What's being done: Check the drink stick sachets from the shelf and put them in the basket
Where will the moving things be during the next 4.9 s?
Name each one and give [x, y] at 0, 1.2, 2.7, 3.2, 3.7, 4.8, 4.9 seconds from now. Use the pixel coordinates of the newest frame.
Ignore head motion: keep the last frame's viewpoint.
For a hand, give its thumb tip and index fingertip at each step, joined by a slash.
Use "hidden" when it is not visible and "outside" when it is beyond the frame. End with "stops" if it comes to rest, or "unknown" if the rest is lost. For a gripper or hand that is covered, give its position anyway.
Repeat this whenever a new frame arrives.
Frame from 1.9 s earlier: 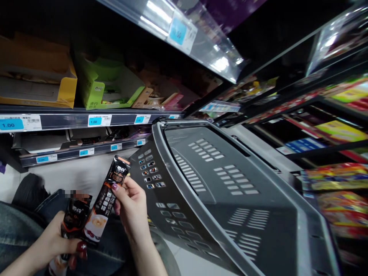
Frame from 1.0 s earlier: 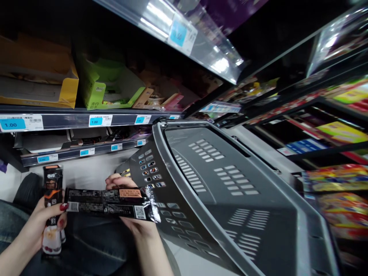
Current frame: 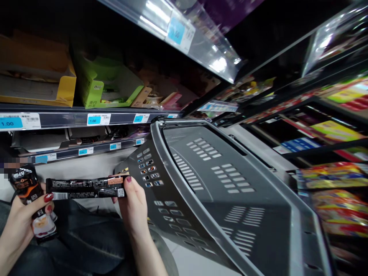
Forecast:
black and orange drink sachet: [86, 187] [109, 200] hidden [168, 165] hidden hidden hidden
black and orange drink sachet: [33, 201] [73, 232] hidden hidden [66, 205] [97, 204] [98, 201]
black and orange drink sachet: hidden hidden hidden hidden [56, 198] [61, 216] [65, 208]
left hand: [54, 194]/[45, 188] [94, 238]/[87, 244] unknown
right hand: [125, 174]/[111, 180] [122, 174]/[121, 175] unknown

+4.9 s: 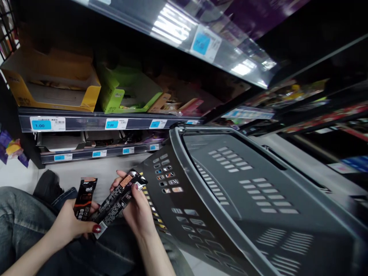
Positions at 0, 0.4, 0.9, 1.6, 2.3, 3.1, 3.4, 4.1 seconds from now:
black and orange drink sachet: [117, 202] [114, 198] [107, 193] [107, 193] [106, 194] [119, 201] [123, 205] [126, 204]
black and orange drink sachet: [83, 205] [72, 200] [56, 190] [56, 192] [57, 194] [84, 223] [91, 218] [89, 219]
left hand: [102, 227]/[98, 209] [92, 206]/[84, 199] [74, 188]/[67, 185] [75, 188]/[68, 186] [76, 187]/[68, 186] [95, 206]/[92, 212] [110, 236]/[100, 233] [105, 229]/[97, 236]
right hand: [135, 183]/[120, 173] [140, 181]/[130, 173] [134, 188]/[126, 178] [134, 185]/[127, 180] [134, 185]/[126, 180] [134, 181]/[134, 185] [136, 182]/[134, 185] [141, 182]/[137, 176]

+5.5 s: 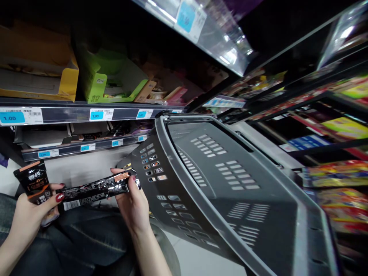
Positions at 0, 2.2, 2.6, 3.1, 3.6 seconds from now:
black and orange drink sachet: [39, 192] [75, 210] [83, 200] [79, 186] [79, 187]
left hand: [62, 191]/[59, 186] [82, 205]/[78, 200] [86, 214]/[86, 210] [53, 188]/[50, 189] [52, 187]/[50, 189]
right hand: [131, 174]/[114, 171] [100, 216]/[98, 204] [90, 178]/[91, 188] [106, 182]/[98, 185] [104, 182]/[97, 184]

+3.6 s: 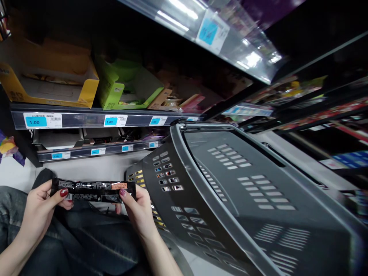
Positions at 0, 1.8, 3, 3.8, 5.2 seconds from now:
black and orange drink sachet: [93, 191] [101, 191] [114, 208] [117, 208] [102, 192]
left hand: [69, 188]/[66, 190] [81, 197]/[78, 176] [111, 241]/[110, 244] [110, 244]/[110, 247] [78, 196]/[76, 188]
right hand: [119, 188]/[111, 189] [130, 188]/[123, 178] [131, 177]/[133, 190] [139, 176]/[128, 182] [135, 176]/[130, 181]

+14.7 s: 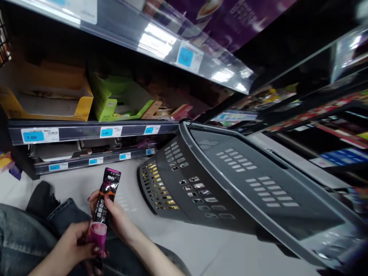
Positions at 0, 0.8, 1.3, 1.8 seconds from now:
left hand: [98, 244]/[102, 239] [101, 241]/[93, 245] [86, 218]/[105, 239] [98, 234]/[89, 232]
right hand: [104, 193]/[90, 200] [100, 208]/[104, 200] [104, 200]/[104, 198] [128, 181]/[107, 182]

